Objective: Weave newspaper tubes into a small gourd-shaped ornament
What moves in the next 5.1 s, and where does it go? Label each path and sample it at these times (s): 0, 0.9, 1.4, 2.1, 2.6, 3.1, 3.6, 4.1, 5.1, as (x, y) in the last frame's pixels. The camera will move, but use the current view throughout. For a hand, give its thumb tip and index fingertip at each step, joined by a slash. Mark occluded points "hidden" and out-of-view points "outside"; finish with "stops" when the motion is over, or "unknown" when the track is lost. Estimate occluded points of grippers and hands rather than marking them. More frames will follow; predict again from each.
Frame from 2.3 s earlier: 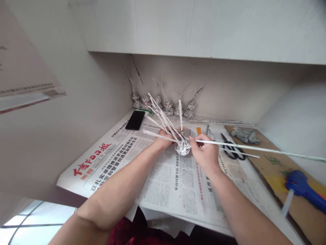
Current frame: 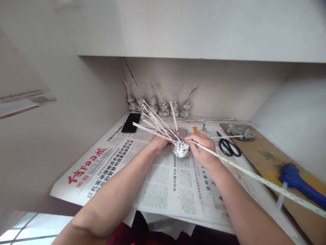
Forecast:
partly woven newspaper gourd with protruding tubes: (181, 148) (178, 143) (176, 141) (180, 149) stops
left hand: (179, 137)/(177, 136) (175, 134)/(174, 133) (175, 132)/(173, 128) (183, 139)/(181, 136) (181, 138)/(179, 137) (186, 140)/(184, 138) (184, 141)/(182, 139) stops
right hand: (188, 139)/(184, 142) (186, 136)/(184, 140) (186, 136)/(184, 140) (185, 138)/(186, 141) (187, 137)/(188, 140) (187, 137)/(188, 137) (186, 136)/(189, 137) (189, 134)/(193, 136) (186, 136)/(190, 139)

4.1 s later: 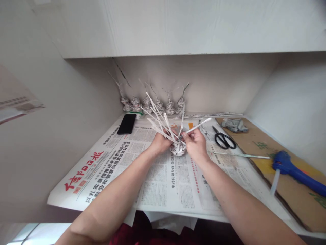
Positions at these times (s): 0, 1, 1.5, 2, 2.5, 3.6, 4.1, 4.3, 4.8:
right hand: (184, 131)/(188, 132) (181, 133)/(186, 136) (182, 131)/(186, 135) (181, 135)/(184, 138) (181, 136)/(182, 135) (186, 135)/(186, 133) (180, 139)/(181, 139) (181, 136)/(183, 138) (183, 134)/(185, 136)

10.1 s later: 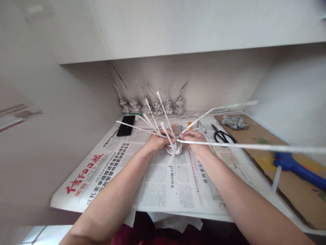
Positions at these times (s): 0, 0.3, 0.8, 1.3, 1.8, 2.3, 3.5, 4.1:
left hand: (179, 140)/(173, 139) (179, 140)/(172, 138) (176, 136)/(169, 136) (178, 136)/(173, 136) (176, 145)/(178, 132) (176, 139)/(176, 137) (175, 138)/(173, 137) (176, 139)/(172, 137)

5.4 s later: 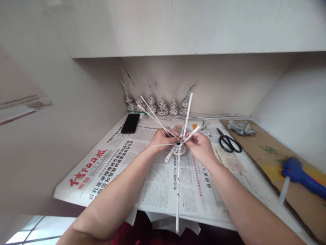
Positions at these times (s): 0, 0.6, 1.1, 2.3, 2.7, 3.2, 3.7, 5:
left hand: (183, 139)/(179, 137) (184, 140)/(180, 138) (183, 140)/(180, 138) (180, 142)/(186, 141) (183, 140)/(181, 138) (181, 140)/(178, 137) stops

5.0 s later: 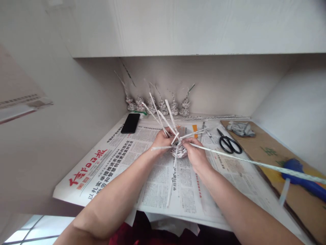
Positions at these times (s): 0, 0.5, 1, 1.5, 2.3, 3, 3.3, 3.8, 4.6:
left hand: (183, 138)/(177, 136) (183, 139)/(178, 138) (177, 135)/(177, 130) (179, 139)/(179, 135) (184, 140)/(181, 138) (185, 146)/(182, 139) (181, 143)/(181, 142) (180, 141)/(180, 139) (177, 145)/(180, 136)

